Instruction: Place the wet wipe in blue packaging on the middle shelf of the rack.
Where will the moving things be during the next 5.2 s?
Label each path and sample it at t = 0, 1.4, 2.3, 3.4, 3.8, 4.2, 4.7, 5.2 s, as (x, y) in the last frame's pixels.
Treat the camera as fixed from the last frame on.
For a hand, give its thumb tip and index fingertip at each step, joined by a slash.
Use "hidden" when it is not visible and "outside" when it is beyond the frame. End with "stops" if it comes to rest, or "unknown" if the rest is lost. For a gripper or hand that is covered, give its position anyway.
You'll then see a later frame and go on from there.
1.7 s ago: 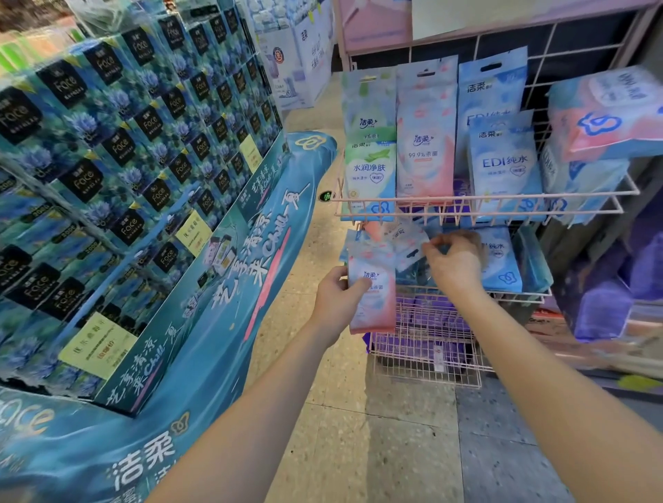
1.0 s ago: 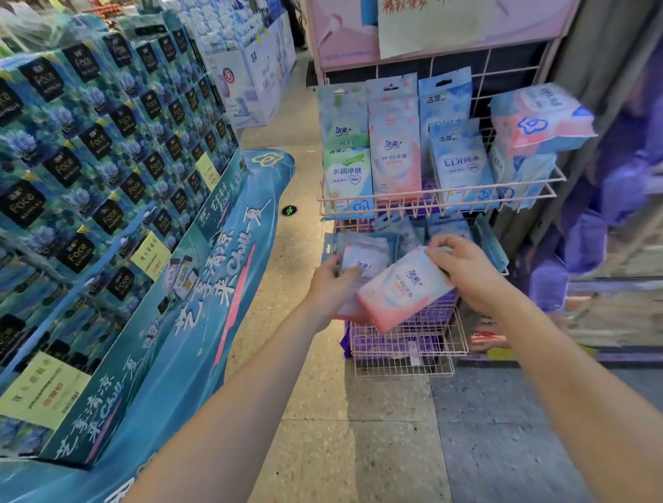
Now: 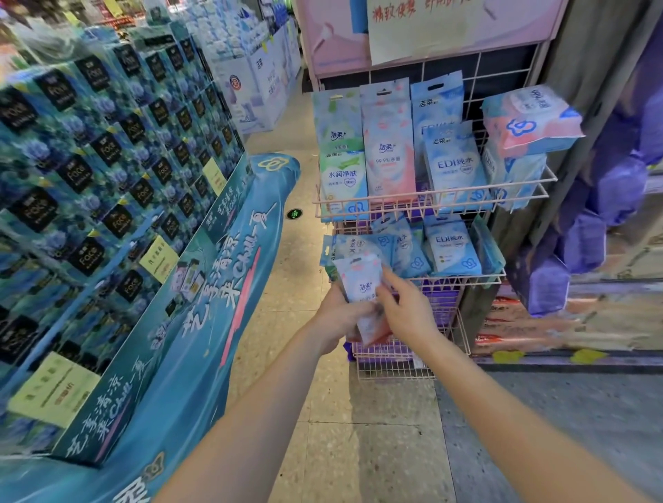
flat pink wet wipe pack: (364, 294) (395, 152) (405, 162) stops
flat blue wet wipe pack: (354, 248) (354, 248) (356, 251) (358, 257) (336, 268) (350, 274) (358, 273) hidden
flat blue wet wipe pack: (402, 245) (402, 245) (402, 245) (402, 245) (402, 245) (401, 242) (398, 271) (388, 278)
left hand: (385, 308)/(372, 282) (388, 171)/(370, 162) (347, 275)/(336, 267) (355, 253)/(359, 276) (327, 260)/(322, 259) (343, 265)/(335, 264) (362, 271)/(361, 266) (379, 280)/(367, 269)
right hand: (380, 286)/(380, 264) (410, 164)/(416, 165) (383, 266)/(386, 267) (383, 290)/(387, 287) (412, 253)/(422, 246) (401, 256)/(421, 248) (402, 290)/(408, 277) (447, 253)/(463, 249)

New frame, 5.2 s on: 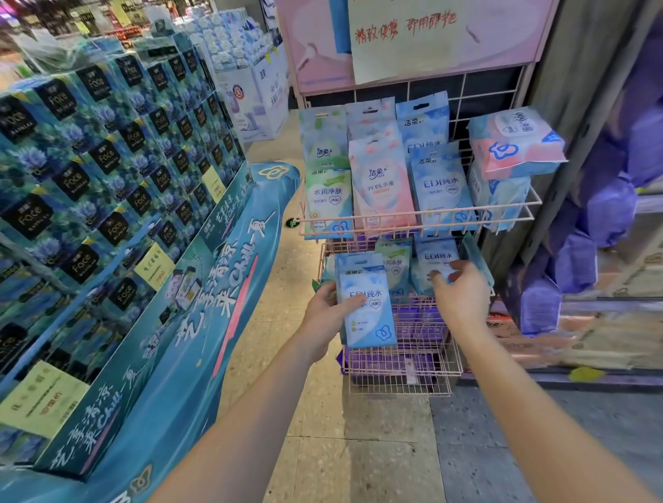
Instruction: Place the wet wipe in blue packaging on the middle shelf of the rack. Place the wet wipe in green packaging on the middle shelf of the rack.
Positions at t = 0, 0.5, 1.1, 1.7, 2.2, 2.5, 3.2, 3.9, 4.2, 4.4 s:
flat blue wet wipe pack: (366, 302) (371, 299) (352, 292) hidden hidden hidden hidden hidden hidden hidden
flat blue wet wipe pack: (435, 260) (437, 264) (391, 303) (426, 236) (453, 111) (457, 148) (447, 170) stops
left hand: (364, 298)/(353, 287) (368, 296)/(356, 288) (366, 290)/(362, 284) (409, 241)/(390, 205) (437, 123)/(419, 108) (452, 159)/(418, 110) (443, 173)/(403, 107) (376, 285)/(373, 274) (344, 292)/(345, 271) (336, 293)/(338, 277)
right hand: (434, 272)/(451, 268) (444, 272)/(461, 266) (397, 318)/(401, 302) (427, 260)/(431, 215) (460, 124)/(459, 107) (460, 149)/(473, 127) (450, 138)/(469, 113) (417, 291)/(410, 287) (402, 273)/(410, 265) (389, 272)/(407, 267)

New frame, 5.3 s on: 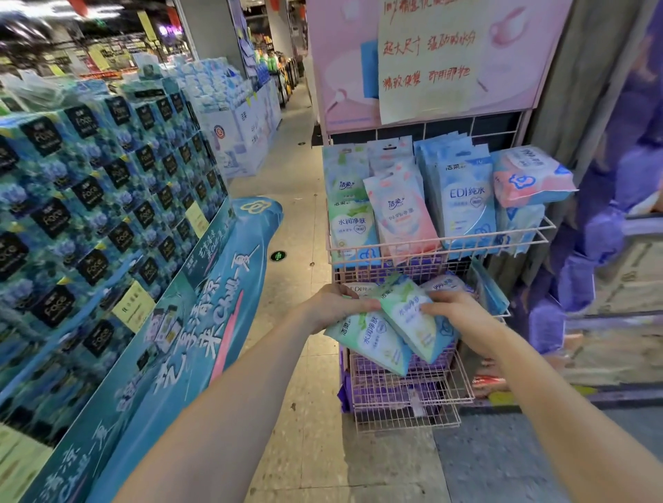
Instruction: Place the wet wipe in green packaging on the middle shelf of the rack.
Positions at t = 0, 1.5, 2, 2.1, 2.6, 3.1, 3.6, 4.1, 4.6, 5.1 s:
flat green wet wipe pack: (371, 338) (386, 321) (391, 311) (390, 312) (393, 325) (388, 325) hidden hidden hidden hidden
flat green wet wipe pack: (414, 316) (415, 331) (406, 320) (403, 319) (408, 324) hidden hidden hidden hidden hidden
flat green wet wipe pack: (489, 289) (488, 286) (429, 323) (428, 324) (434, 345) (432, 350) (421, 325) (369, 186) (354, 201) (354, 208)
left hand: (379, 305)/(361, 303) (427, 327)/(398, 316) (412, 313)/(406, 316) (407, 316)/(404, 314) (413, 324)/(398, 325) (401, 330)/(395, 327) (432, 334)/(391, 310) (367, 193)/(343, 168) (351, 203)/(340, 201) (359, 212)/(341, 208)
right hand: (419, 308)/(415, 302) (489, 304)/(502, 304) (440, 372)/(442, 351) (428, 375)/(436, 353) (433, 362)/(443, 335) (456, 340)/(446, 327) (429, 334)/(432, 301) (378, 195)/(387, 166) (359, 206)/(368, 193) (360, 215)/(372, 199)

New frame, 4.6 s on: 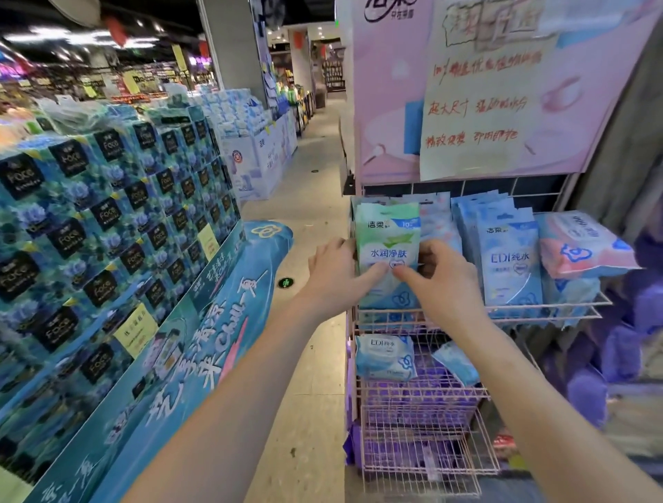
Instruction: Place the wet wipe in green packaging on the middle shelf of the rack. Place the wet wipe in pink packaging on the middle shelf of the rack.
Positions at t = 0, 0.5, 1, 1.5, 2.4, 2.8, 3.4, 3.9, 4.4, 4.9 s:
thick blue wet wipe pack: (385, 356) (385, 356) (385, 356) (391, 353) (401, 354) (393, 355) (397, 347) stops
thick pink wet wipe pack: (457, 362) (457, 362) (457, 362) (462, 351) (471, 359) (469, 355) (470, 342) (483, 348) stops
thick pink wet wipe pack: (584, 244) (584, 244) (584, 244) (584, 244) (584, 244) (584, 244) (584, 244) (584, 244) (584, 244) (569, 240)
left hand: (386, 261)/(371, 255) (393, 272)/(372, 263) (342, 336)/(344, 331) (406, 388)/(401, 374) (407, 392)/(407, 377) (386, 374)/(373, 336) (393, 357)/(379, 332) (480, 339)/(472, 332) (398, 265)/(350, 238) (497, 251)/(476, 215)
right hand: (394, 266)/(405, 253) (396, 276)/(409, 259) (468, 340)/(460, 334) (457, 370)/(486, 350) (479, 373)/(495, 350) (473, 372)/(483, 349) (500, 358)/(498, 345) (526, 334)/(521, 320) (446, 274)/(444, 251) (541, 257)/(581, 232)

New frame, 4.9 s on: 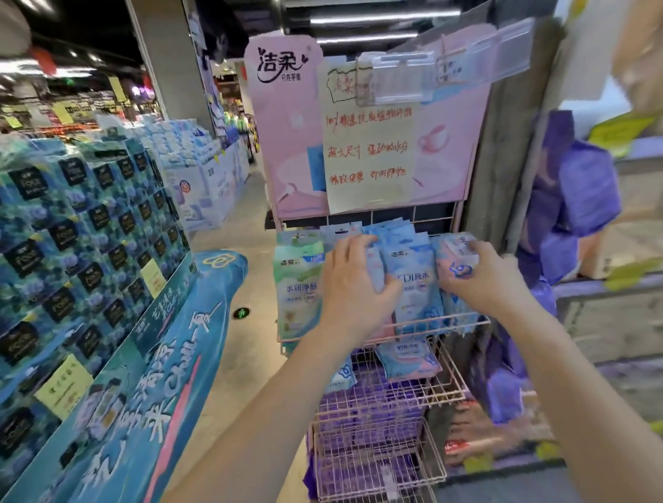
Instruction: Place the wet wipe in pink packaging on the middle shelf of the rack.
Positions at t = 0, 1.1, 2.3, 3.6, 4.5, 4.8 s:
thick blue wet wipe pack: (342, 375) (342, 375) (342, 375) (317, 368) (335, 373) (329, 375)
thick pink wet wipe pack: (458, 257) (526, 395) (353, 394) (359, 372) (405, 369) (405, 374)
left hand: (390, 275)/(375, 242) (501, 391)/(505, 399) (337, 391)/(333, 393) (321, 388)/(313, 355) (343, 393)/(309, 370) (339, 382)/(303, 355)
right hand: (436, 274)/(468, 250) (569, 457)/(556, 364) (369, 394)/(366, 377) (370, 375)/(375, 359) (417, 348)/(414, 346) (413, 348)/(410, 346)

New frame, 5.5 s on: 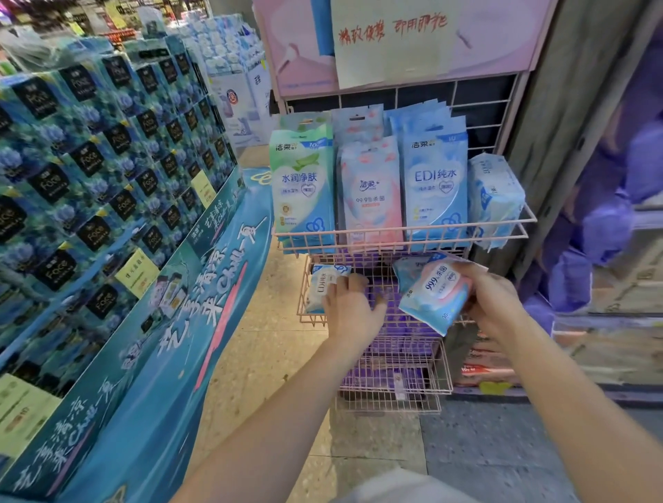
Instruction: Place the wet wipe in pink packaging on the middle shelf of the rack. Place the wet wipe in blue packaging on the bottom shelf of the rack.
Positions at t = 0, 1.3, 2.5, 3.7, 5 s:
thick pink wet wipe pack: (412, 270) (419, 288) (413, 285) stops
thick pink wet wipe pack: (439, 292) (465, 293) (450, 287) stops
thick blue wet wipe pack: (495, 198) (495, 198) (495, 198) (572, 182) (363, 279)
left hand: (380, 294)/(362, 281) (428, 298)/(386, 280) (413, 301)/(390, 278) (554, 180)/(531, 133) (362, 298)/(347, 283)
right hand: (453, 265)/(450, 269) (469, 267)/(468, 267) (462, 301)/(463, 272) (621, 150)/(606, 152) (375, 287)/(372, 282)

